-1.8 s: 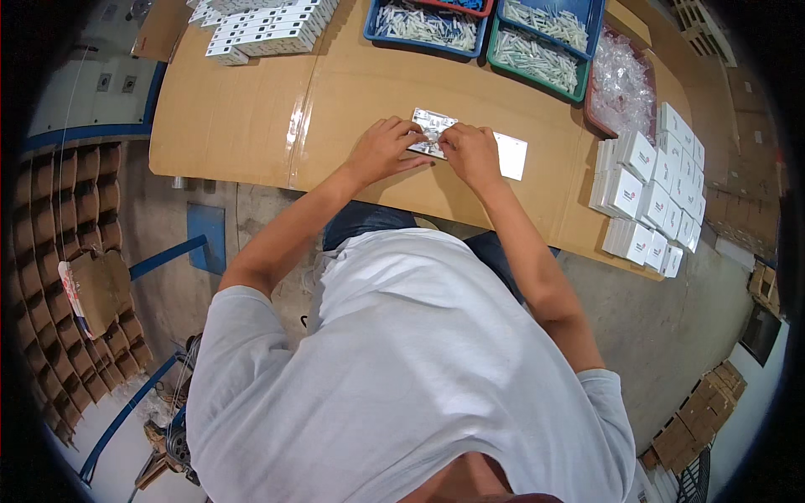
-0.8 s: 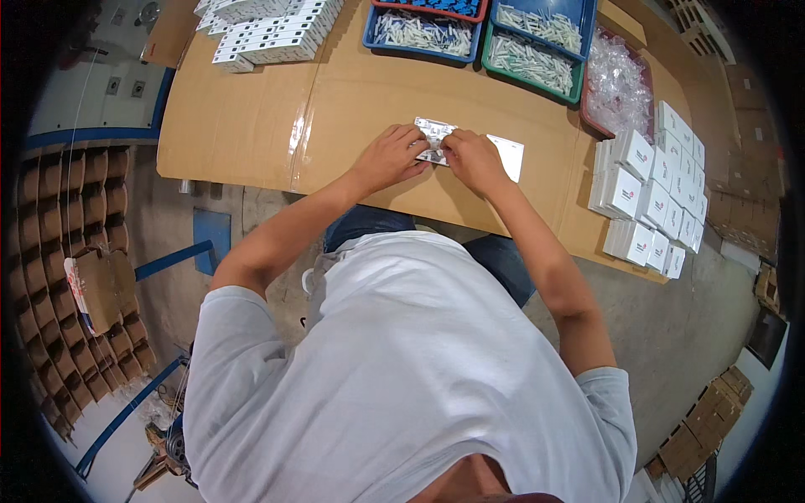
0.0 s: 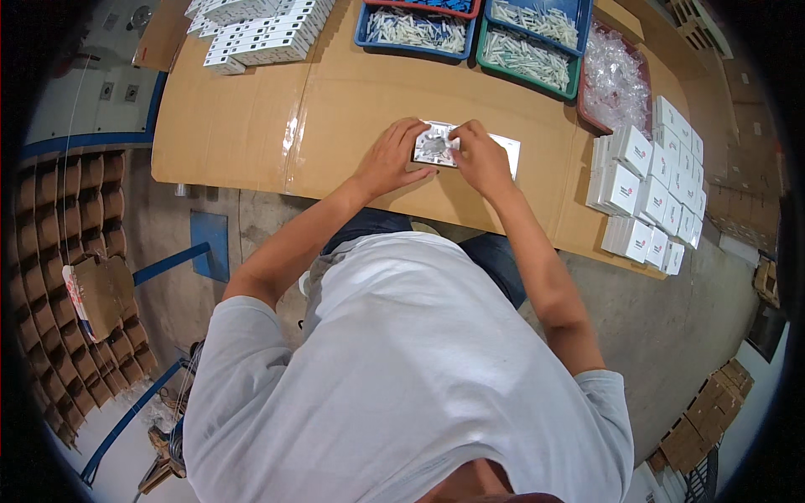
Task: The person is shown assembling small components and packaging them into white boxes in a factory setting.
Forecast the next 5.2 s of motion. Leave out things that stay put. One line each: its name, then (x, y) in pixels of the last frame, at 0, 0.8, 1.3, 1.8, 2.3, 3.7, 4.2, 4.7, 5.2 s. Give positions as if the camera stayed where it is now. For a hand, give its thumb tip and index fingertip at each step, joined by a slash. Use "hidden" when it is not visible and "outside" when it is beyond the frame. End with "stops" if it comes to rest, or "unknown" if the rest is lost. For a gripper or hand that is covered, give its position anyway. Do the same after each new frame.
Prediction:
small blue connector: hidden hidden hidden hidden outside (457, 98) (429, 125) stops
right hand: (460, 149)/(457, 140) (470, 150)/(470, 144) outside outside outside (458, 107)/(457, 91) (432, 137)/(433, 118) (428, 138)/(429, 121) (430, 137)/(430, 124)

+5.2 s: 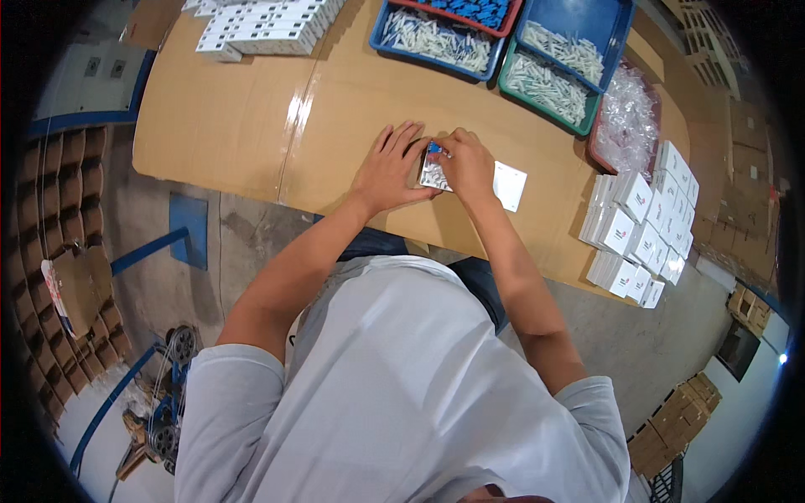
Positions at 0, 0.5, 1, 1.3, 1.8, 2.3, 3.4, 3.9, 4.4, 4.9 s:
white plastic box base: (439, 169) (445, 164) (447, 159) (460, 167) (477, 176) (482, 171) (485, 159) (488, 174) (473, 152) (476, 166)
white square lid with logo: (508, 186) (500, 190) (510, 197) (542, 215) (547, 216) (534, 286) (511, 284) (546, 291) (538, 239) (559, 214)
small blue connector: (434, 148) (433, 146) (435, 137) (478, 150) (503, 173) (504, 153) (497, 126) (505, 142) (493, 143) (499, 183)
left hand: (438, 191)/(429, 137) (435, 188)/(427, 136) (442, 177)/(437, 135) (435, 150)/(476, 146) (467, 182)/(489, 157) (460, 148)/(490, 136) (494, 175)/(489, 113) (461, 144)/(498, 122) (436, 117)/(479, 112) (434, 118)/(497, 134)
right hand: (437, 156)/(439, 143) (483, 167)/(493, 146) (511, 190)/(526, 178) (545, 198)/(554, 187) (549, 207)/(550, 189) (539, 210)/(532, 211) (498, 221)/(503, 193) (551, 224)/(542, 227) (538, 233)/(543, 215) (560, 213)/(557, 187)

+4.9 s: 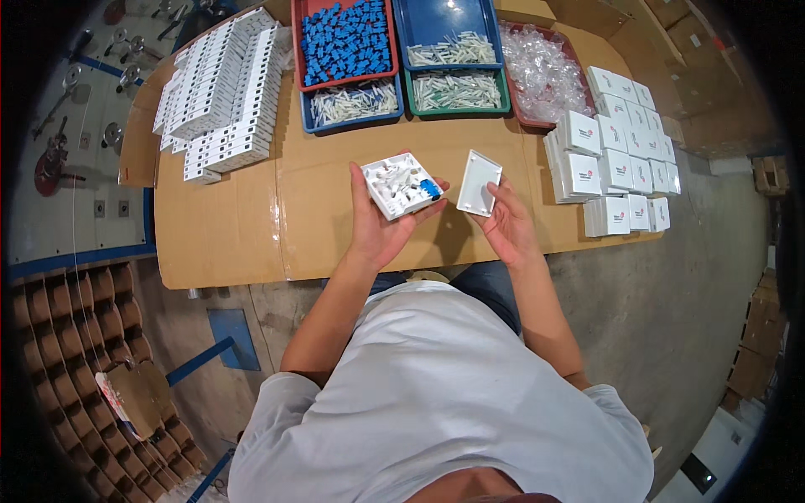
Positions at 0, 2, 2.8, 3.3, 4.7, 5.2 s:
white plastic box base: (401, 185) (434, 183) (431, 182) stops
white square lid with logo: (479, 184) (419, 162) stops
small blue connector: (430, 189) (464, 182) (460, 181) stops
left hand: (348, 166)/(410, 152) (384, 155)/(445, 141) (398, 155)/(440, 144) (389, 157)/(437, 144) (382, 158)/(433, 141) (394, 155)/(435, 143)
right hand: (496, 185)/(488, 166) (435, 158)/(420, 149) (436, 162)/(418, 154) (436, 163)/(420, 154) (429, 165)/(411, 157) (430, 160)/(413, 154)

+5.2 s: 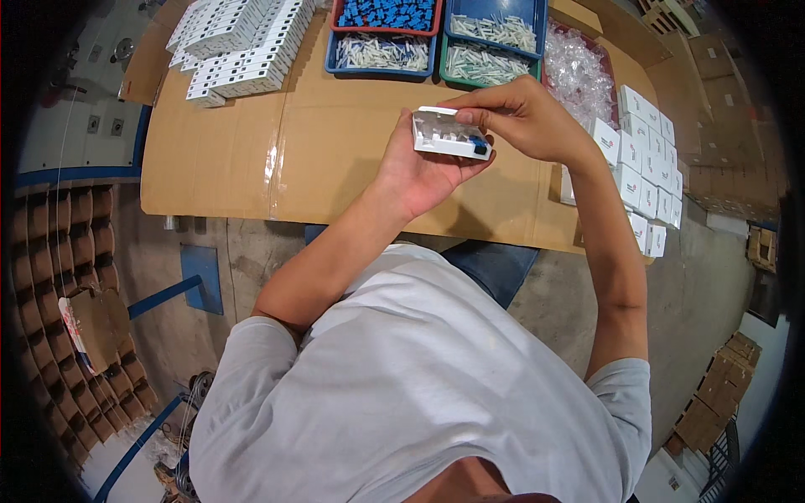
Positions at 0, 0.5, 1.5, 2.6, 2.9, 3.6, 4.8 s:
white plastic box base: (450, 141) (449, 139) (436, 144) (447, 164) (447, 165) (443, 122) (494, 138)
white square lid with logo: (445, 118) (444, 118) (434, 121) (472, 166) (470, 166) (455, 144) (496, 156)
left hand: (421, 107)/(467, 105) (411, 106)/(463, 104) (392, 97)/(454, 95) (428, 109)/(487, 110) (426, 113)/(484, 112) (456, 142)/(461, 104) (462, 153)/(457, 124)
right hand: (464, 117)/(446, 107) (464, 118)/(447, 108) (461, 144)/(443, 122) (471, 206)/(461, 117) (467, 206)/(458, 118) (465, 174)/(493, 100) (478, 174)/(490, 148)

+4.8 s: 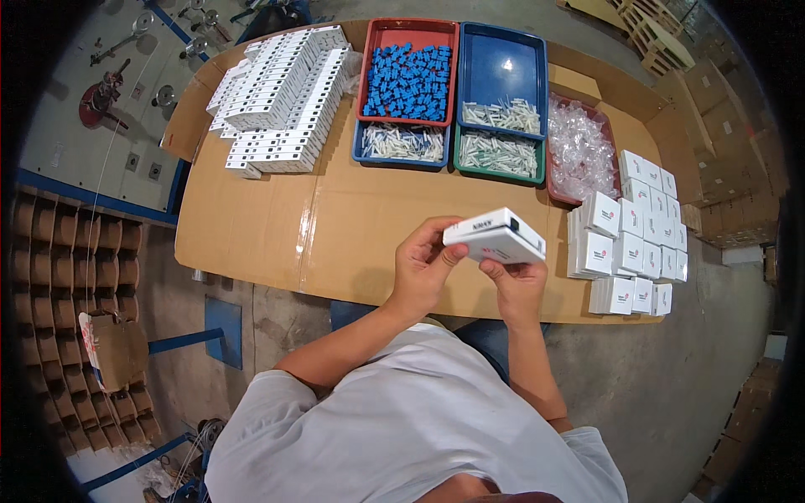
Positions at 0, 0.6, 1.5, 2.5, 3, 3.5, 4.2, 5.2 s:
white plastic box base: (494, 230) (483, 251) (481, 245) (471, 243) (470, 228) (461, 228) (445, 215) (340, 37)
white square lid with logo: (496, 246) (481, 265) (478, 258) (472, 255) (462, 244) (456, 240) (442, 223) (340, 42)
left hand: (464, 248)/(462, 220) (464, 265)/(468, 234) (461, 257)/(465, 224) (463, 260)/(466, 230) (440, 238)/(445, 213) (448, 239)/(445, 219) (340, 236)/(329, 220) (359, 239)/(340, 224)
right hand: (481, 263)/(492, 238) (486, 264)/(485, 237) (480, 265)/(489, 238) (486, 259)/(500, 221) (480, 258)/(494, 225) (470, 247)/(480, 227) (451, 227)/(451, 212) (349, 41)/(354, 28)

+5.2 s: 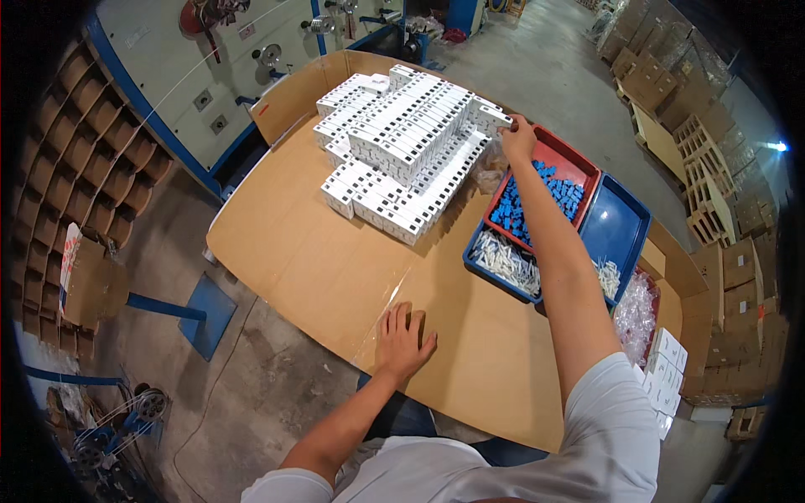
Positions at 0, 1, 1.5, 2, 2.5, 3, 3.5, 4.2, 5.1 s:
left hand: (433, 335)/(420, 312) (434, 335)/(421, 312) (434, 335)/(421, 313) (431, 330)/(418, 308) (461, 401)/(466, 391) (433, 439)/(434, 437) (421, 445)/(420, 443) (442, 429)/(429, 424) (454, 412)/(442, 406)
right hand: (499, 128)/(509, 118) (487, 119)/(498, 124) (493, 120)/(506, 122) (481, 308)/(479, 303) (520, 405)/(521, 399) unknown

